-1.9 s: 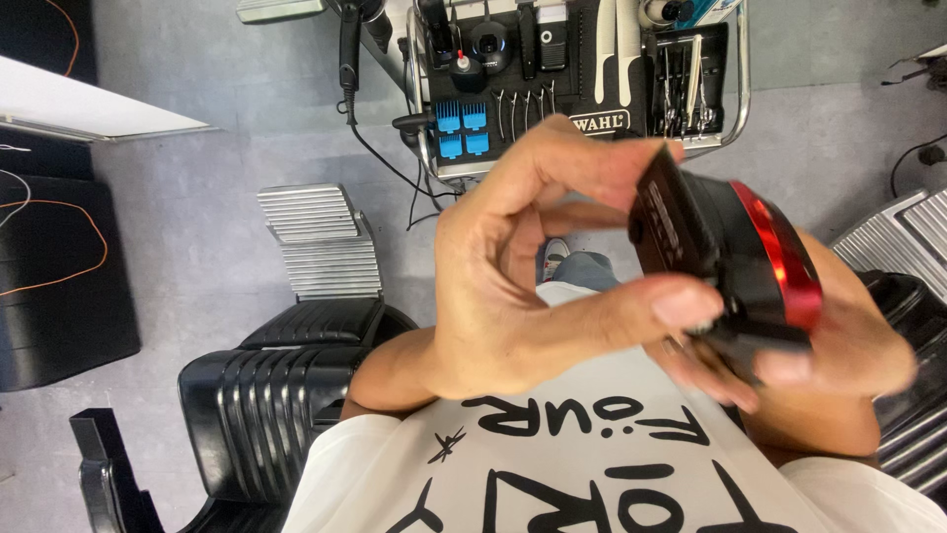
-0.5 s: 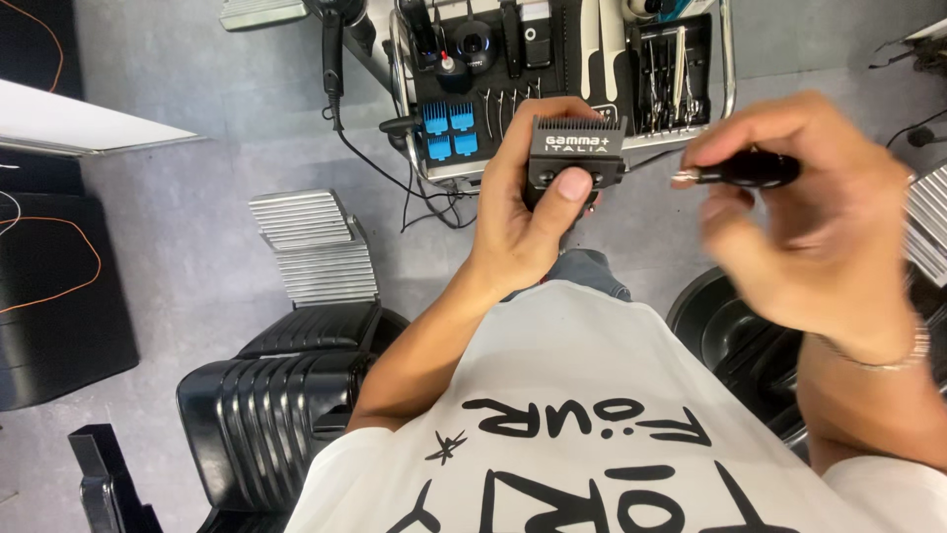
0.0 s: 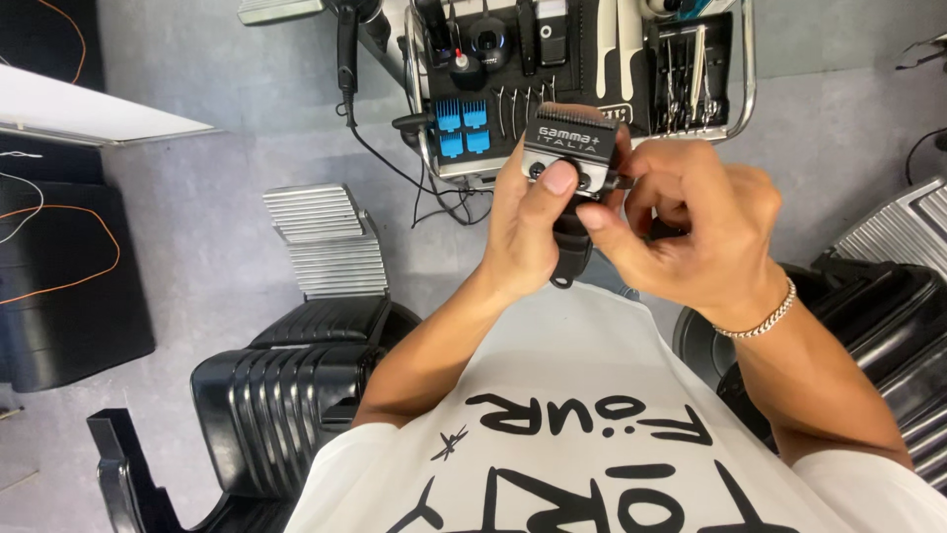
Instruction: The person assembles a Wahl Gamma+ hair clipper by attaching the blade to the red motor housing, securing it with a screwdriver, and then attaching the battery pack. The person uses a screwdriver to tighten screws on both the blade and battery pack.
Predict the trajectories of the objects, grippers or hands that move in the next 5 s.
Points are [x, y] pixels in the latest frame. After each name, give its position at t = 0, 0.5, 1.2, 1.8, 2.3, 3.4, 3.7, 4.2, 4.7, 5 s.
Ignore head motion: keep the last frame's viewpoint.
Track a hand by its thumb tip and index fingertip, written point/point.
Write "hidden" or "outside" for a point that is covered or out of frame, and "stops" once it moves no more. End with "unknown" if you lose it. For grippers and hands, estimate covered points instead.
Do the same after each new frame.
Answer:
red and black hair clipper: [571, 181] [583, 189] [563, 235] [574, 263] [618, 292] [606, 309] [617, 314] [623, 311] [587, 212] [592, 199]
small black screwdriver: [661, 225] hidden hidden hidden hidden hidden hidden hidden [789, 211] [665, 195]
left hand: [561, 167]/[596, 143] [580, 201]/[605, 158] [494, 148]/[603, 239] [524, 167]/[592, 261] [532, 216]/[661, 298] [529, 275]/[666, 310] [543, 285]/[665, 321] [553, 269]/[674, 306] [604, 181]/[645, 175] [659, 221]/[633, 180]
right hand: [585, 196]/[631, 162] [591, 224]/[642, 251] [671, 233]/[699, 198] [632, 328]/[672, 259] [747, 276]/[739, 225] [628, 383]/[668, 260] [651, 383]/[670, 260] [676, 394]/[680, 261] [916, 109]/[838, 117] [797, 111]/[754, 145]

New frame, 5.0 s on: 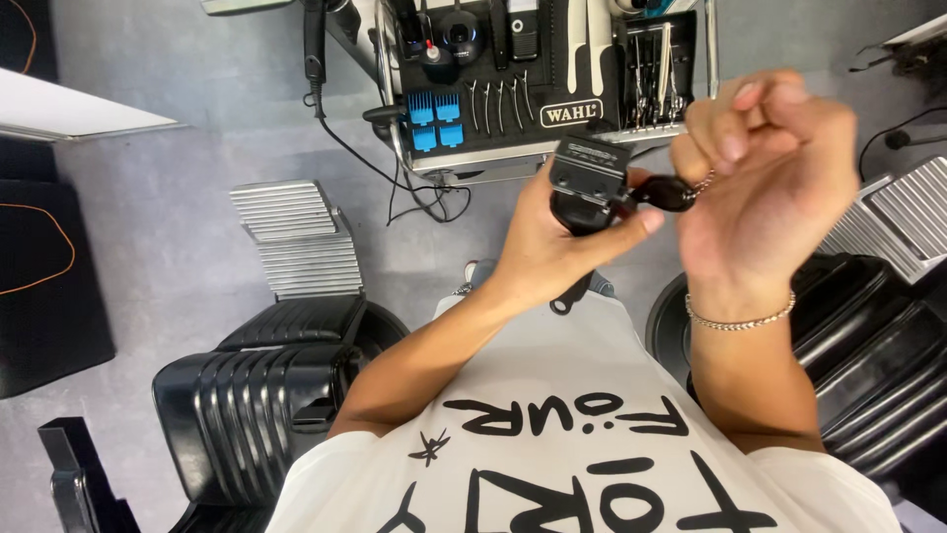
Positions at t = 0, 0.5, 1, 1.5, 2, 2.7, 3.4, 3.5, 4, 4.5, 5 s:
red and black hair clipper: [587, 195] [601, 182] [576, 170] [575, 170] [581, 163] [585, 162] [591, 161] [593, 162] [583, 173] [606, 191] [640, 235]
small black screwdriver: [661, 192] [671, 180] [694, 201] [660, 211] [666, 205] [670, 201] [624, 193] [617, 191] [740, 169] [669, 232] [746, 202]
left hand: [655, 219]/[629, 177] [643, 218]/[613, 153] [594, 180]/[570, 130] [603, 183]/[568, 136] [604, 174]/[568, 124] [600, 178]/[574, 127] [599, 189]/[577, 125] [602, 184]/[578, 124] [599, 186]/[584, 137] [547, 175]/[617, 145] [679, 298]/[647, 171]
right hand: [796, 110]/[752, 144] [669, 192]/[678, 175] [681, 199]/[702, 183] [655, 210]/[691, 206] [648, 198]/[676, 201] [658, 196]/[680, 200] [666, 211]/[651, 196] [673, 210]/[650, 185] [739, 174]/[763, 156] [563, 221]/[672, 143] [722, 264]/[694, 178]

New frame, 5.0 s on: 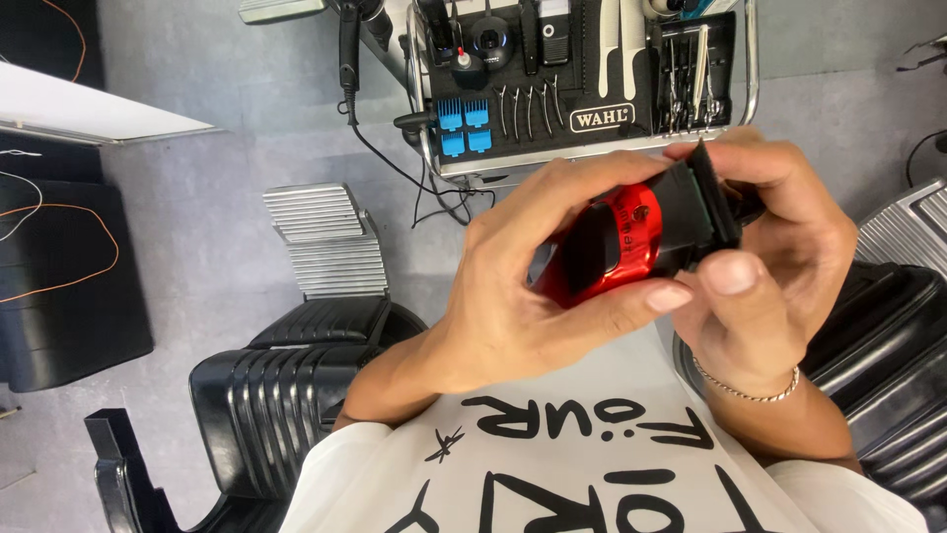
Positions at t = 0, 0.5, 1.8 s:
red and black hair clipper: [636, 234] [669, 257] [658, 280]
left hand: [676, 298]/[642, 170] [686, 342]/[649, 186] [676, 366]/[643, 202]
right hand: [719, 263]/[693, 176] [817, 261]/[692, 185] [804, 323]/[688, 217]

